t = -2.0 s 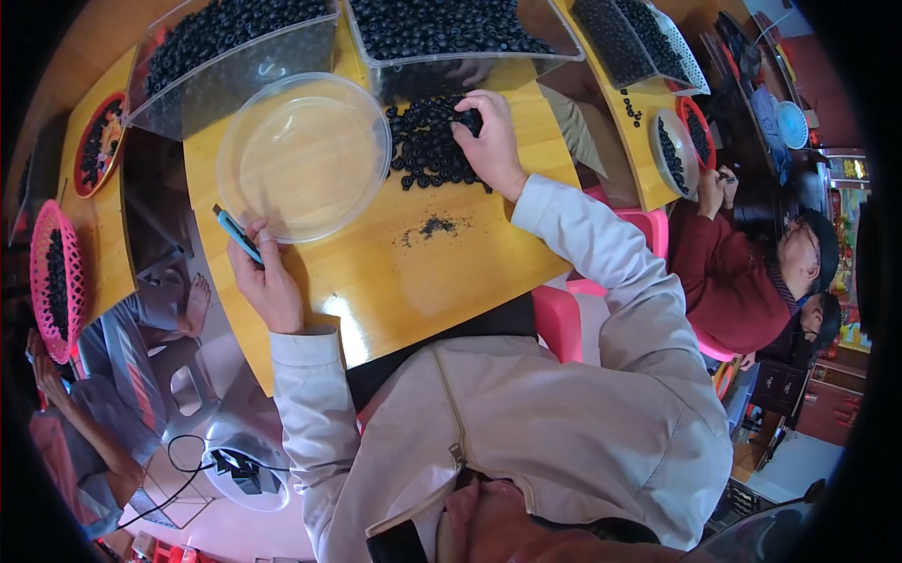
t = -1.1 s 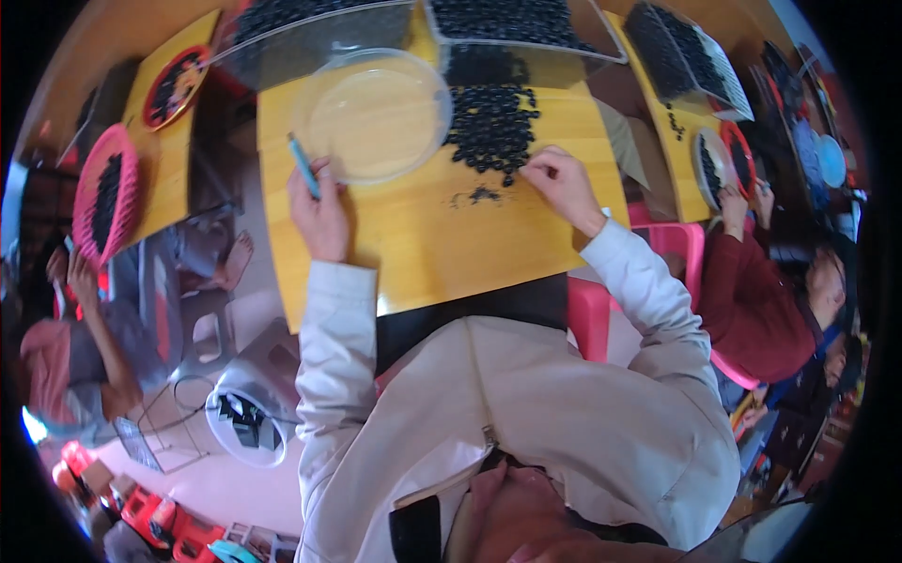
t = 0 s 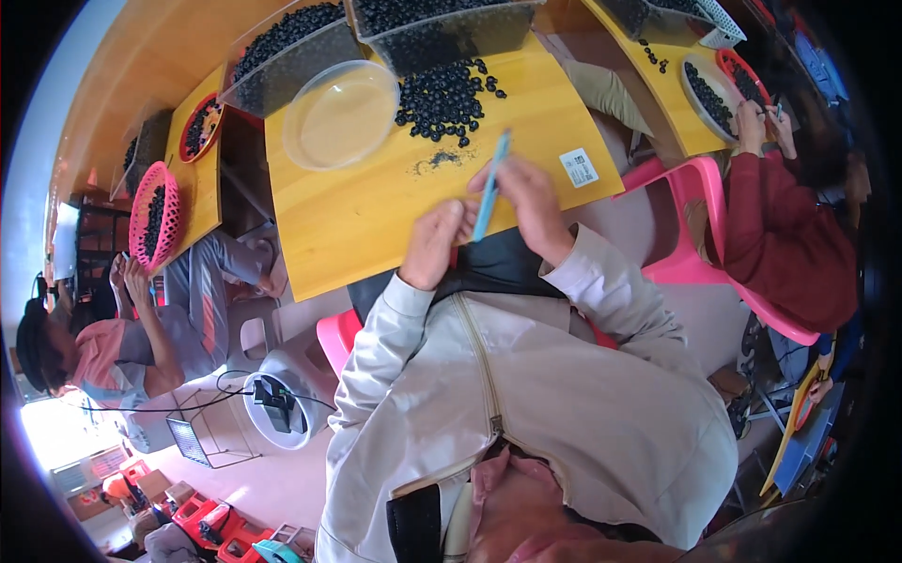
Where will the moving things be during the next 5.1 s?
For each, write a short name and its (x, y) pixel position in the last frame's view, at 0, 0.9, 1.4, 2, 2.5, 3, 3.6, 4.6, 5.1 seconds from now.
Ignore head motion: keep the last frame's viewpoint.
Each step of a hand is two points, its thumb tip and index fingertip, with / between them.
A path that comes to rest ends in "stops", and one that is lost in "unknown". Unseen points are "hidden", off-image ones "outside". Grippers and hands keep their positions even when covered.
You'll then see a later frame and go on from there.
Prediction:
blue utility knife: (490, 190) (530, 163) (473, 167) (458, 188) (455, 191) (460, 184) (461, 187) (451, 193) (451, 188)
small black bead: hidden (462, 138) (425, 185) stops
left hand: (453, 197)/(469, 211) (471, 144)/(459, 136) (436, 190)/(429, 178) (435, 193)/(425, 176) (438, 196)/(427, 176) (434, 195)/(417, 175) (431, 196)/(425, 187) (433, 195)/(421, 177) (434, 196)/(419, 177)
right hand: (503, 163)/(483, 173) (531, 148)/(517, 154) (478, 171)/(473, 160) (470, 193)/(466, 181) stops

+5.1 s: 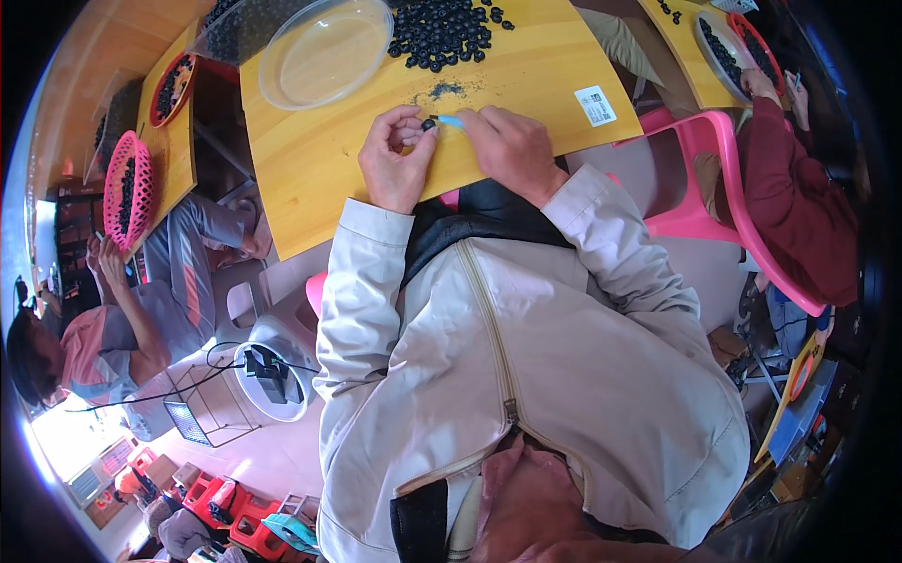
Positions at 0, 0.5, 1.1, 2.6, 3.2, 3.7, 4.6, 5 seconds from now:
blue utility knife: (455, 122) (484, 102) (485, 95) (486, 105) (487, 107) (466, 120) (477, 102) (477, 105)
small black bead: (428, 124) (330, 65) (298, 41) stops
small black bead: hidden hidden hidden (420, 109) (420, 111) (438, 116) (440, 116) (414, 105)
left hand: (435, 132)/(418, 111) (344, 67)/(337, 54) (427, 76)/(427, 71) (425, 115)/(421, 102) (428, 117)/(422, 106) (442, 124)/(431, 104) (443, 124)/(422, 102) (412, 108)/(408, 95)
right hand: (474, 126)/(468, 116) (492, 112)/(491, 102) (492, 108)/(490, 95) (492, 112)/(492, 102) (490, 115)/(488, 104) (478, 126)/(477, 116) (491, 117)/(486, 104) (490, 115)/(486, 102)

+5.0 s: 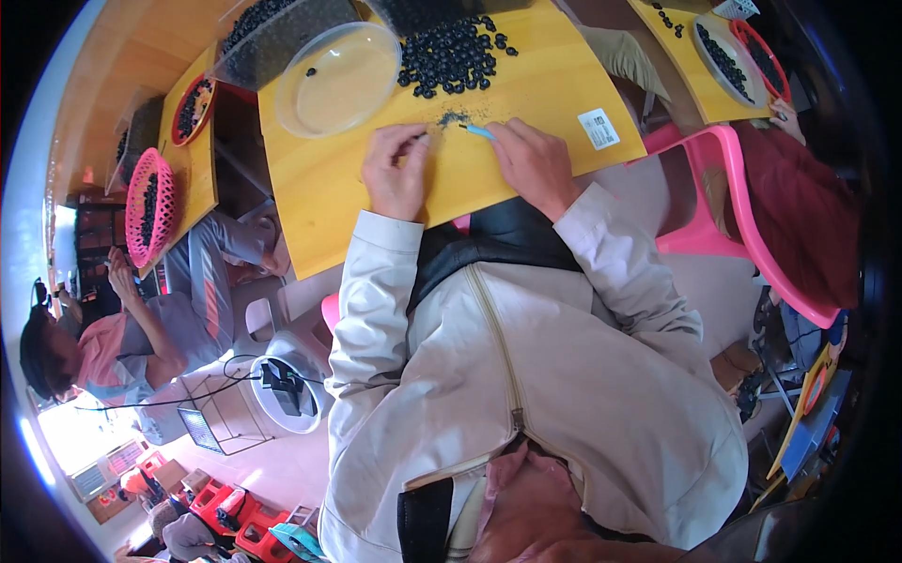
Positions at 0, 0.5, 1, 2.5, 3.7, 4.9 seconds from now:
blue utility knife: (482, 132) (481, 133) (485, 133) (472, 147) (480, 135) (484, 137)
small black bead: (420, 135) (344, 47) stops
small black bead: hidden hidden (427, 102) (448, 144) (401, 125) (337, 53)
left hand: (420, 137)/(416, 124) (422, 103)/(421, 89) (431, 110)/(425, 98) (452, 151)/(440, 132) (407, 128)/(400, 117) (440, 141)/(433, 131)

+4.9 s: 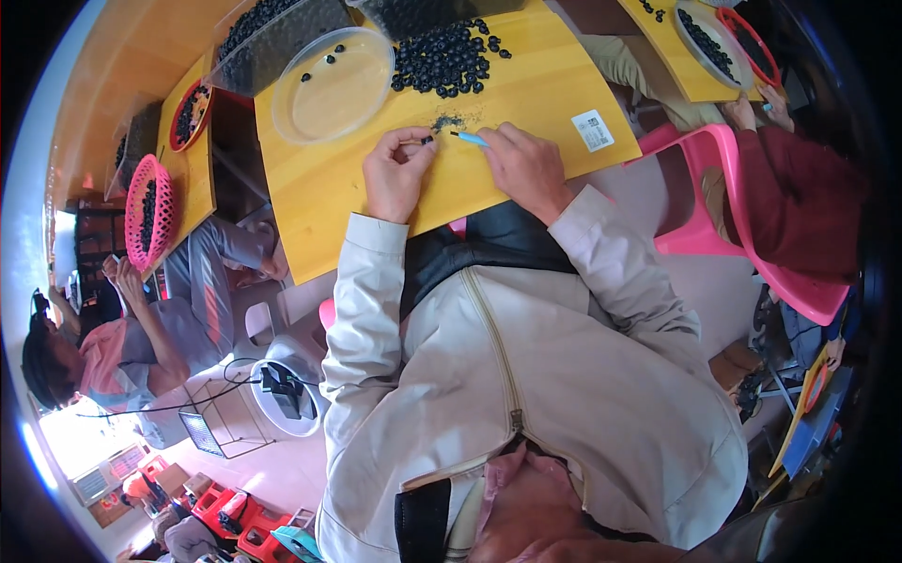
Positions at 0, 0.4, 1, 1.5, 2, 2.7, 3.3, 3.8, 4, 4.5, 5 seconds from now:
blue utility knife: (475, 141) (469, 147) (458, 156) (472, 139) (473, 140) (483, 133) (484, 134) (471, 144) (466, 147) (473, 136) (477, 136)
small black bead: (427, 139) (436, 150) (437, 152) (433, 152) (341, 97) (381, 72) stops
small black bead: hidden hidden hidden hidden hidden (428, 101) (432, 118) (447, 141) (446, 142) (446, 142) (435, 140)
left hand: (431, 146)/(424, 136) (440, 158)/(428, 140) (441, 161)/(427, 138) (436, 159)/(424, 141) (349, 101)/(345, 90) (435, 107)/(428, 96) (438, 124)/(432, 113) (452, 147)/(443, 129) (451, 149)/(443, 129) (453, 148)/(438, 128) (436, 143)/(431, 132)
right hand: (486, 149)/(483, 138) (479, 156)/(477, 143) (473, 160)/(471, 153) (487, 147)/(481, 137) (485, 149)/(480, 136) (491, 142)/(488, 130) (489, 144)/(488, 132) (482, 152)/(478, 139) (482, 153)/(478, 143) (488, 147)/(484, 135) (490, 145)/(486, 132)

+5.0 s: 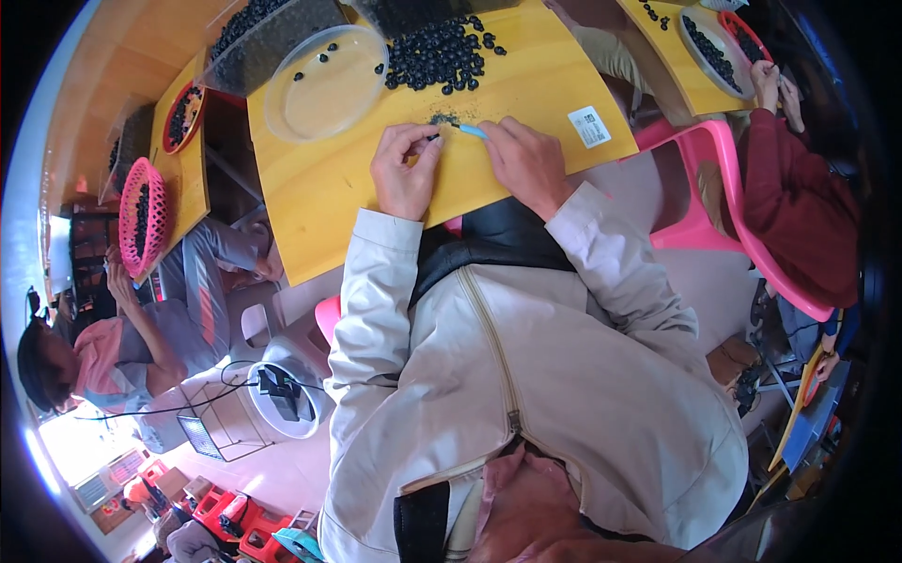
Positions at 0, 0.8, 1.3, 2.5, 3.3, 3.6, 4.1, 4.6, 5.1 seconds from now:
small black bead: (433, 137) (331, 67) stops
small black bead: hidden (431, 94) (435, 130) (443, 134) (375, 71) (345, 46) stops
small black bead: hidden hidden hidden hidden hidden (419, 91) (421, 102) (439, 137) (440, 137)
left hand: (434, 139)/(429, 129) (447, 96)/(434, 89) (442, 135)/(436, 119) (449, 141)/(434, 120) (390, 81)/(387, 66) (422, 97)/(416, 85) (425, 111)/(418, 99) (444, 141)/(433, 126) (443, 143)/(435, 130)

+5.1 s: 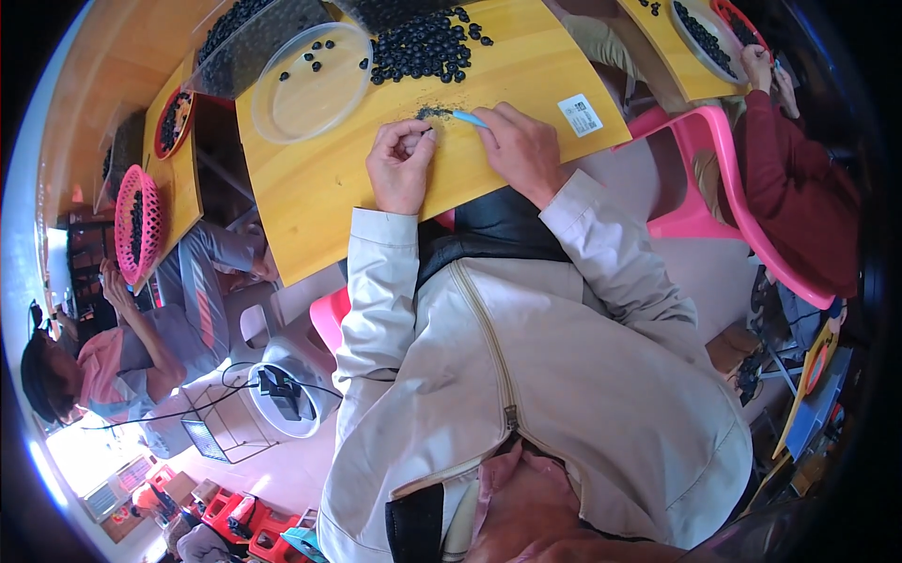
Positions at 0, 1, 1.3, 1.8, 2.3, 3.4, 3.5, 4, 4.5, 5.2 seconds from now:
blue utility knife: (471, 120) (455, 134) (463, 122) (463, 123) (469, 123) (466, 122) (463, 126) (455, 136) (461, 124) (462, 126)
small black bead: (427, 131) (431, 133) (427, 133) (404, 126) (323, 45) stops
small black bead: hidden hidden hidden hidden (393, 74) (427, 130) stops
left hand: (431, 137)/(424, 123) (436, 139)/(422, 119) (435, 139)/(418, 120) (410, 131)/(405, 120) (395, 81)/(393, 64) (430, 133)/(419, 121) (434, 136)/(422, 119) (438, 138)/(423, 116) (436, 137)/(414, 118) (436, 139)/(425, 128)
right hand: (480, 129)/(478, 116) (472, 139)/(468, 131) (478, 133)/(475, 124) (479, 132)/(475, 121) (480, 131)/(477, 120) (477, 133)/(475, 119) (475, 134)/(471, 120) stops

